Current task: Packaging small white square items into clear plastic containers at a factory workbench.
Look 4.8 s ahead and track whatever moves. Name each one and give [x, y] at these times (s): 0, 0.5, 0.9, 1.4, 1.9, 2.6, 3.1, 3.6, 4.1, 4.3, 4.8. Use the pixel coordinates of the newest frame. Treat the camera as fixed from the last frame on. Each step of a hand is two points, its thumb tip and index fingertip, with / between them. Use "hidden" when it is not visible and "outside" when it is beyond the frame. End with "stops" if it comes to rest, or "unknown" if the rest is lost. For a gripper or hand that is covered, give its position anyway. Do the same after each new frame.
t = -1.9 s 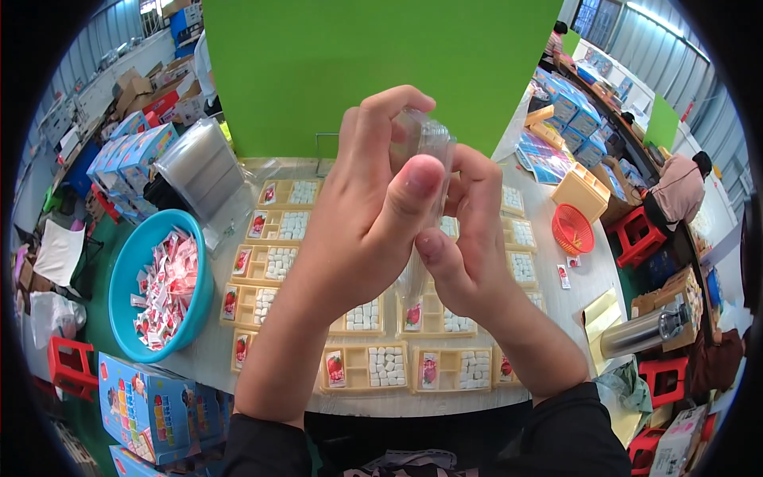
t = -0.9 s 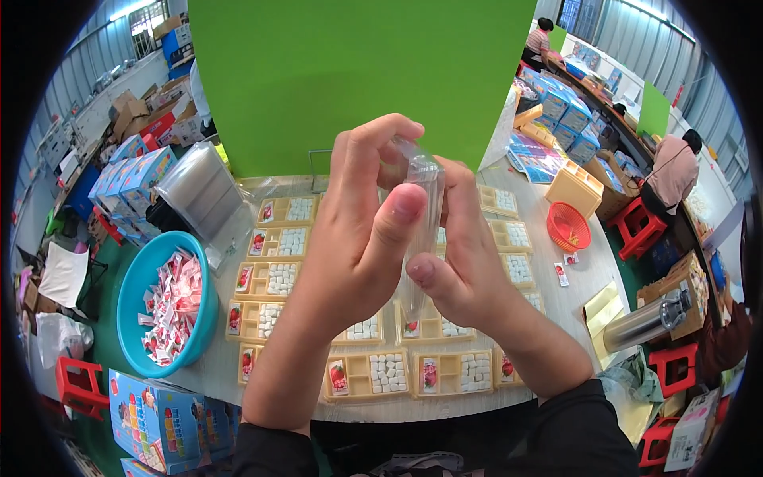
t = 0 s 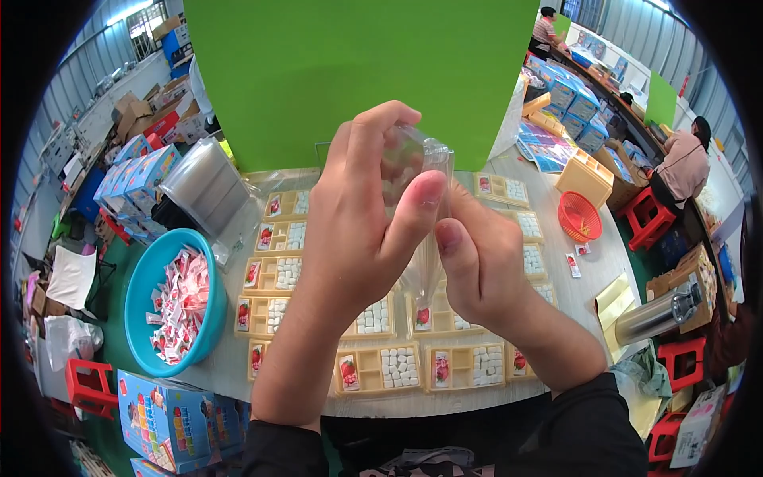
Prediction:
stack of clear plastic lids: [423, 209] [420, 210] [428, 207] [430, 206] [434, 209] [429, 206] [430, 201] [428, 203] [407, 212] [400, 211] [200, 202]
clear plastic lid: hidden hidden hidden hidden hidden hidden hidden hidden [438, 190] [447, 176] [342, 208]
left hand: [446, 176]/[404, 121] [440, 178]/[403, 122] [453, 207]/[404, 108] [450, 213]/[409, 108] [449, 197]/[408, 102] [442, 189]/[410, 102] [440, 189]/[405, 106] [440, 197]/[406, 107] [407, 174]/[392, 110] [369, 151]/[388, 97] [120, 147]/[184, 101]
right hand: [427, 226]/[424, 161] [421, 224]/[429, 158] [427, 226]/[438, 156] [435, 234]/[436, 161] [452, 222]/[437, 162] [464, 206]/[431, 168] [439, 218]/[426, 163] [442, 222]/[430, 163] [465, 195]/[452, 136] [466, 187]/[430, 133] [359, 216]/[357, 171]

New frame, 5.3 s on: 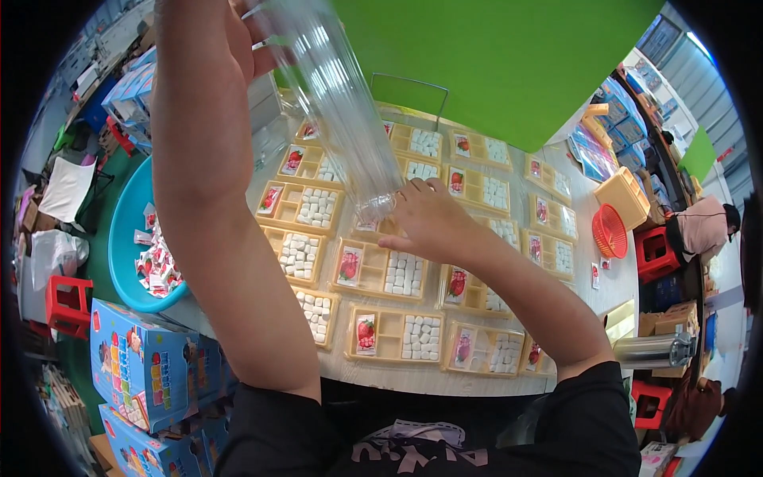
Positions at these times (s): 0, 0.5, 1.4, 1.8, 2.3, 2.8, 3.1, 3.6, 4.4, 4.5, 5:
stack of clear plastic lids: [337, 101] [385, 113] [408, 130] [406, 117] [498, 214] [511, 217] [512, 219] [519, 205] [506, 208] [499, 203] [276, 94]
clear plastic lid: [397, 215] [396, 217] [453, 169] [495, 123] [569, 138] [566, 136] [567, 139] [567, 151] [555, 152] [546, 145] [499, 141]
clear plastic lid: hidden hidden hidden hidden hidden hidden hidden [554, 121] [545, 117] [534, 111] [347, 27]
right hand: [382, 239]/[400, 209] [391, 240]/[395, 201] [444, 157]/[433, 151] [512, 116]/[487, 105] [602, 160]/[549, 100] [622, 176]/[543, 111] [626, 176]/[544, 107] [549, 192]/[541, 118] [525, 195]/[539, 113] [523, 189]/[538, 114] [526, 168]/[533, 128]

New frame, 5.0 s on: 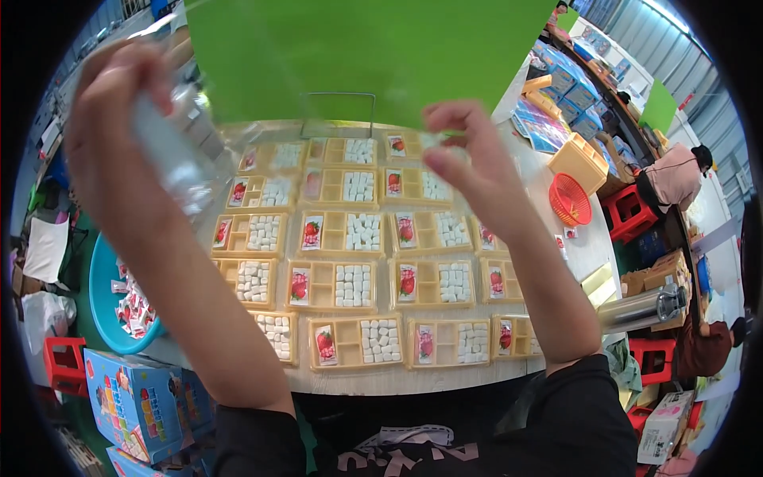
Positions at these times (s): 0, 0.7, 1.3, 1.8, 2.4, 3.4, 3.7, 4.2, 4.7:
stack of clear plastic lids: [176, 153] [139, 169] [189, 150] [267, 164] [170, 153] [396, 167] [484, 241] [531, 332] [520, 313]
clear plastic lid: [399, 137] [335, 232] stops
clear plastic lid: [221, 78] [209, 67] [249, 60] [317, 104] [335, 188] hidden hidden [337, 188] [337, 188]
left hand: [126, 63]/[158, 53] [86, 84]/[116, 63] [149, 68]/[173, 68] [275, 40]/[293, 58] [71, 75]/[160, 35] [486, 167]/[369, 69] [548, 323]/[466, 148] [539, 413]/[569, 215] [546, 397]/[537, 198]
right hand: [431, 156]/[438, 114] [336, 255]/[333, 224] [348, 158]/[366, 101] [323, 164]/[348, 86] [345, 205]/[331, 177] [410, 217]/[388, 147] [483, 331]/[482, 228] [537, 398]/[536, 276] [556, 384]/[521, 309]

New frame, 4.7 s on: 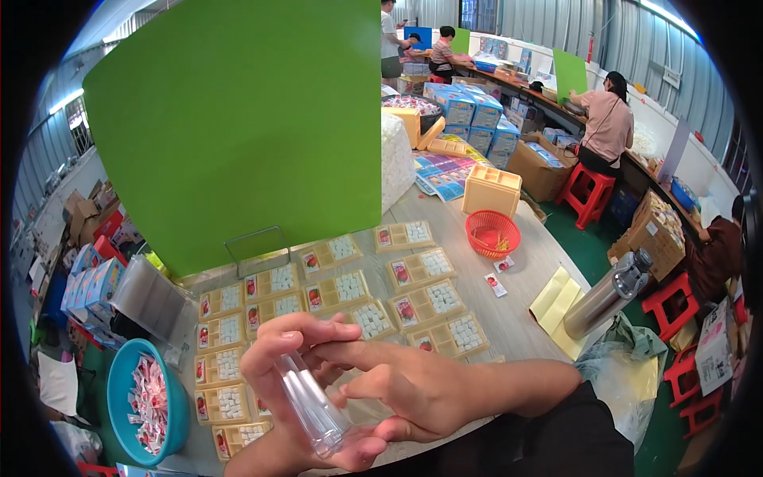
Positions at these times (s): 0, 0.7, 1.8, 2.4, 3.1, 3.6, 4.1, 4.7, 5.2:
stack of clear plastic lids: [311, 403] [308, 392] [154, 334] [129, 340] [181, 338] [290, 362] [373, 358] [379, 428] [356, 439]
clear plastic lid: hidden [346, 418] [265, 303] [267, 283] stops
clear plastic lid: hidden hidden hidden hidden hidden [344, 385] [418, 354] [391, 399] [376, 422]
left hand: [393, 460]/[287, 328] [371, 451]/[286, 322] [75, 302]/[94, 266] [57, 318]/[82, 276] [135, 327]/[130, 267] [315, 407]/[286, 286] [387, 374]/[360, 331] [392, 444]/[385, 417] [385, 473]/[387, 459]
right hand: [386, 450]/[336, 396] [359, 428]/[366, 403] [291, 329]/[289, 295] [269, 294]/[266, 271] [239, 330]/[235, 302] [359, 417]/[326, 334] [425, 410]/[417, 325] [398, 448]/[404, 352] [403, 476]/[370, 385]

